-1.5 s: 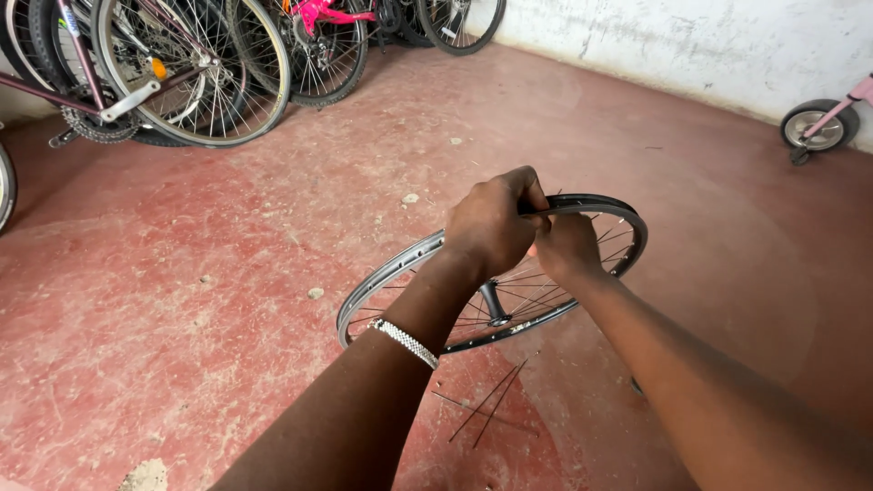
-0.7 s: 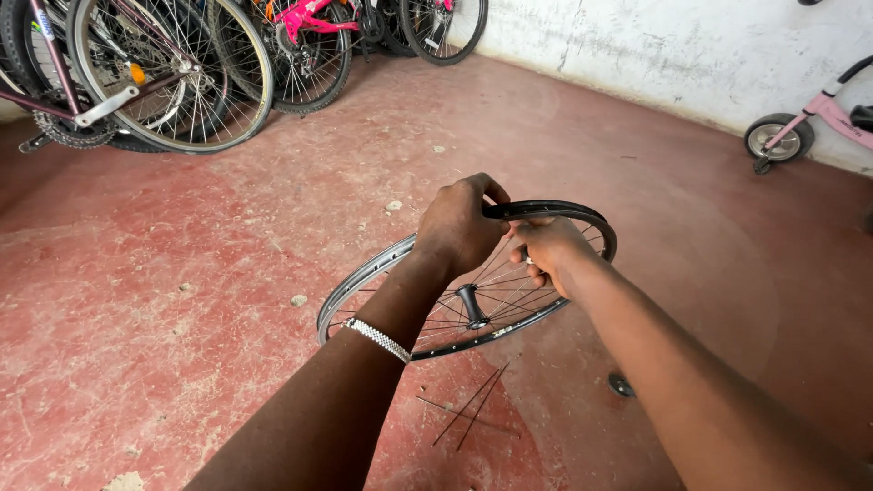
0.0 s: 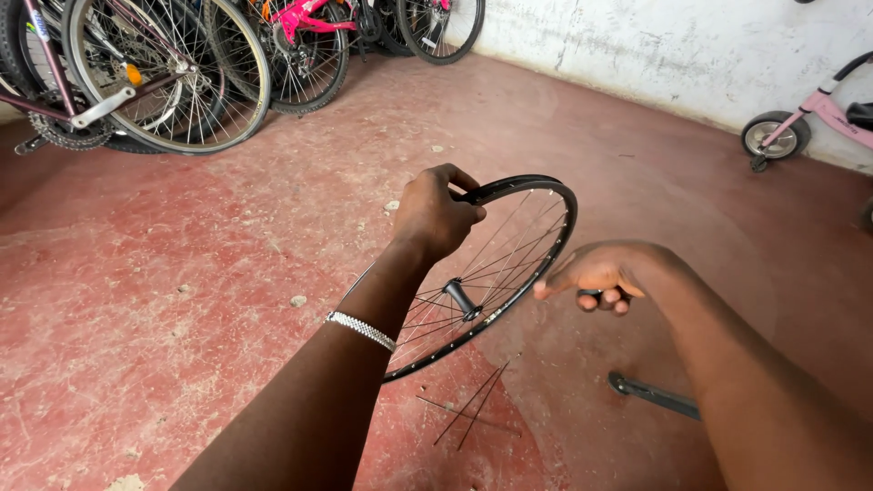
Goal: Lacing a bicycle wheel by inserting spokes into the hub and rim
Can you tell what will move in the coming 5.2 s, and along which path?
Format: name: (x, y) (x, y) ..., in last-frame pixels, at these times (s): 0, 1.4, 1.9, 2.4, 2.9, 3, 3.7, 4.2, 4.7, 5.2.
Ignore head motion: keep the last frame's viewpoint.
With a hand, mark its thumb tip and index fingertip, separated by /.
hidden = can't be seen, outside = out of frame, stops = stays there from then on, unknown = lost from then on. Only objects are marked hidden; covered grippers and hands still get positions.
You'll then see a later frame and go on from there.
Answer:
thin metal spoke: hidden (501, 362) (501, 362) (501, 362) (501, 362) (501, 362) (504, 336) (499, 332) hidden hidden
left hand: (482, 215)/(477, 195) (493, 197)/(492, 196) (491, 207)/(492, 199) (496, 200)/(499, 203) (472, 197)/(479, 175) (467, 194)/(478, 174) (482, 198)/(480, 188) (481, 194)/(475, 187) (497, 202)/(491, 197) (483, 205)/(488, 196)
right hand: (542, 295)/(544, 295) (501, 190)/(488, 190) (517, 203)/(520, 191) (505, 222)/(523, 202) (495, 253)/(502, 275) (492, 281)/(500, 294) (497, 323)/(507, 328) (517, 347)/(516, 350) (487, 336)/(484, 327) (551, 132)/(515, 187)

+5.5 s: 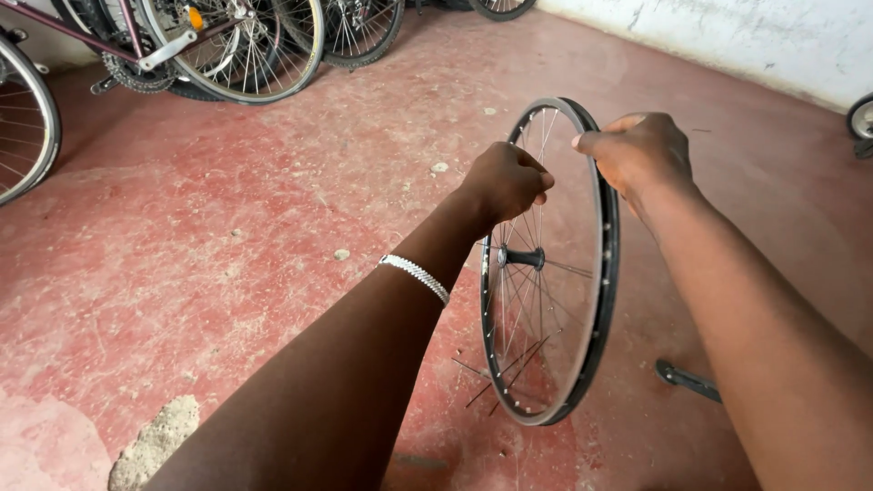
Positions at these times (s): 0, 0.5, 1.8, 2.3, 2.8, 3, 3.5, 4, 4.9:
black and silver bicycle wheel without tire: (532, 258) (514, 262) (517, 255) (511, 255) (515, 255) (515, 256) (514, 257) (508, 264) (496, 267)
round metal spoke wrench: hidden hidden hidden hidden hidden hidden hidden (585, 182) (566, 221)
thin metal spoke: hidden (461, 274) (476, 304) (468, 317) (486, 377) (494, 403) (516, 470) (516, 470) hidden
left hand: (545, 178)/(547, 182) (445, 243)/(447, 247) (467, 331)/(468, 321) (474, 327)/(467, 324) (498, 354)/(471, 356) (505, 340)/(472, 335) (537, 233)/(519, 229) (529, 138)/(523, 147) (511, 156)/(509, 144)
right hand: (575, 138)/(599, 143) (559, 160)/(561, 160) (573, 167)/(560, 148) (556, 163)/(547, 156) (556, 155)/(558, 156) (552, 155)/(557, 159) (543, 161)/(552, 165) (542, 132)/(542, 176) (554, 202)/(560, 203)

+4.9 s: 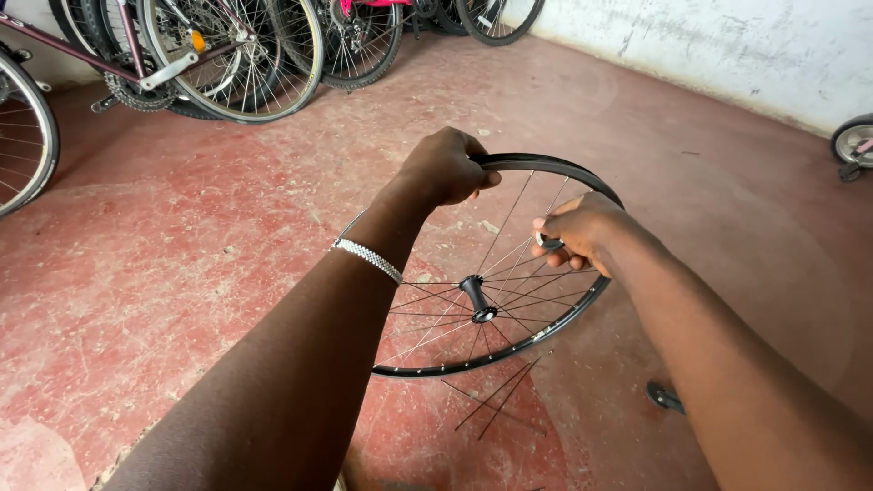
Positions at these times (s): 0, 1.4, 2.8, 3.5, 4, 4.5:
round metal spoke wrench: (548, 241) (531, 266) (520, 268) (532, 260) (566, 228) (556, 226)
left hand: (492, 178)/(491, 166) (479, 178)/(483, 160) (489, 180)/(496, 164) (494, 179)/(496, 163) (517, 183)/(503, 172) (520, 185)/(492, 180)
right hand: (536, 223)/(542, 224) (529, 254)/(517, 251) (525, 273)/(505, 263) (532, 247)/(530, 251) (573, 217)/(566, 224) (561, 221)/(559, 214)

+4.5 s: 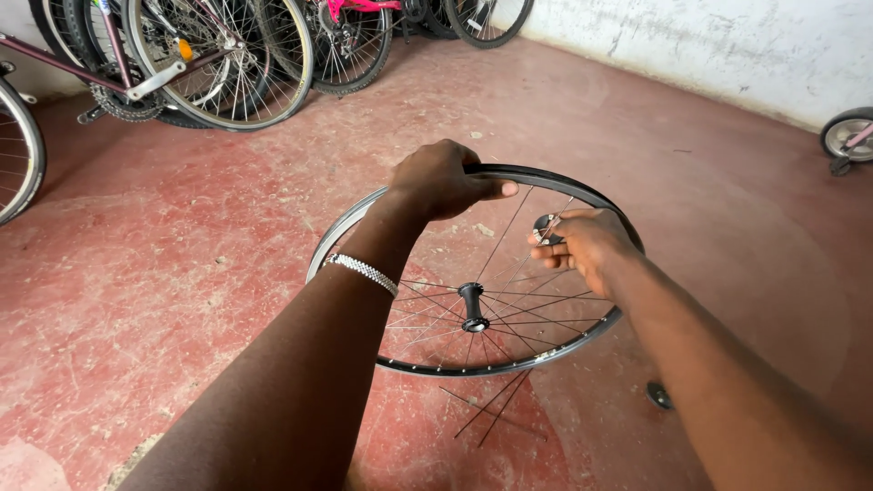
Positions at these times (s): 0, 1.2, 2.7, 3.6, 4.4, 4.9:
black and silver bicycle wheel without tire: (472, 297) (469, 295) (507, 279) (490, 289) (496, 290) (484, 289)
round metal spoke wrench: (548, 229) (551, 203) (552, 177) (519, 214) (526, 197) (526, 200)
left hand: (509, 190)/(482, 185) (491, 191)/(465, 183) (471, 193)/(466, 181) (515, 187)/(532, 174) (530, 208)/(535, 172) (509, 200)/(487, 181)
right hand: (553, 224)/(552, 217) (547, 204)/(557, 215) (566, 179)/(557, 171) (522, 178)/(516, 194) (522, 207)/(534, 209) (492, 220)/(499, 230)

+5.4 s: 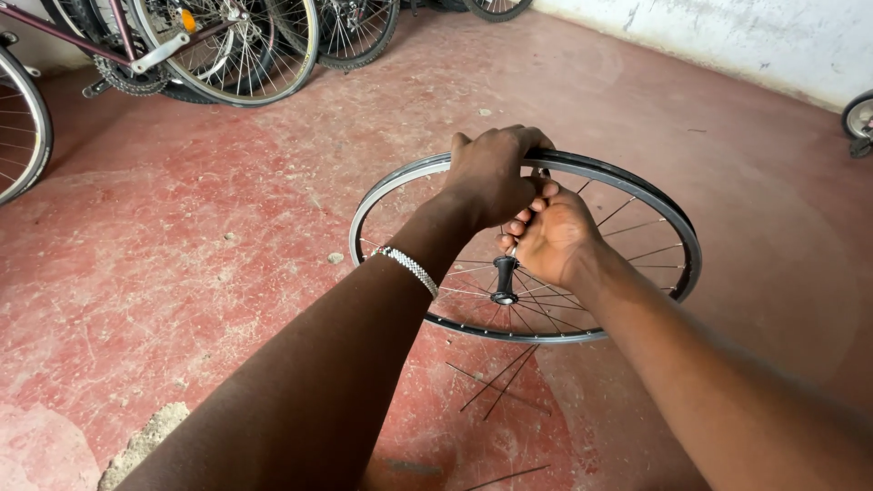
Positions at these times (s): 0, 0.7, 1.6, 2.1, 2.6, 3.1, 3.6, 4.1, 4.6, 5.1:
left hand: (537, 186)/(547, 153) (539, 182)/(521, 158) (552, 184)/(556, 153) (554, 178)/(529, 153) (535, 176)/(519, 153) (551, 182)/(552, 151) (528, 176)/(521, 152) (543, 185)/(562, 153) (527, 171)/(519, 151) (542, 183)/(557, 151)
right hand: (532, 185)/(541, 206) (507, 186)/(514, 207) (528, 178)/(530, 194) (518, 186)/(518, 202) (516, 186)/(513, 200) (538, 181)/(534, 197) (534, 180)/(536, 193) (535, 183)/(556, 192) (537, 183)/(544, 198) (532, 184)/(552, 195)

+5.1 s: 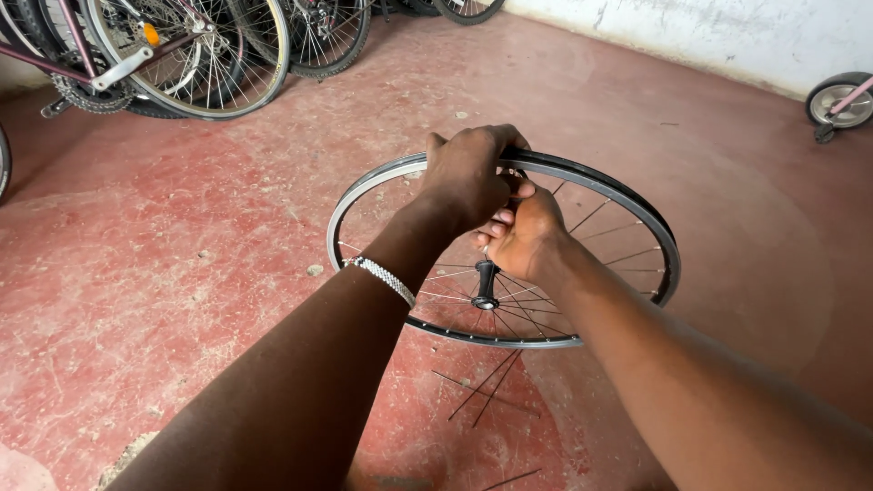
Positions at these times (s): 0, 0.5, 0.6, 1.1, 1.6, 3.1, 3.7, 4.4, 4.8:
round metal spoke wrench: (511, 181) (510, 185) (509, 186) (507, 189) (512, 196) (508, 201) (506, 194) (514, 195) (524, 220)
left hand: (511, 185)/(525, 152) (513, 180)/(509, 164) (519, 187)/(517, 170) (509, 186)/(517, 148) (528, 182)/(536, 161) (515, 194)/(518, 168) (499, 183)/(507, 160) (505, 179)/(522, 153) (510, 178)/(528, 162)
right hand: (503, 187)/(523, 197) (493, 182)/(496, 202) (486, 197)/(491, 210) (502, 184)/(507, 195) (506, 182)/(506, 200) (504, 192)/(511, 197) (516, 189)/(505, 184) (518, 190)/(512, 184) (518, 184)/(518, 198)

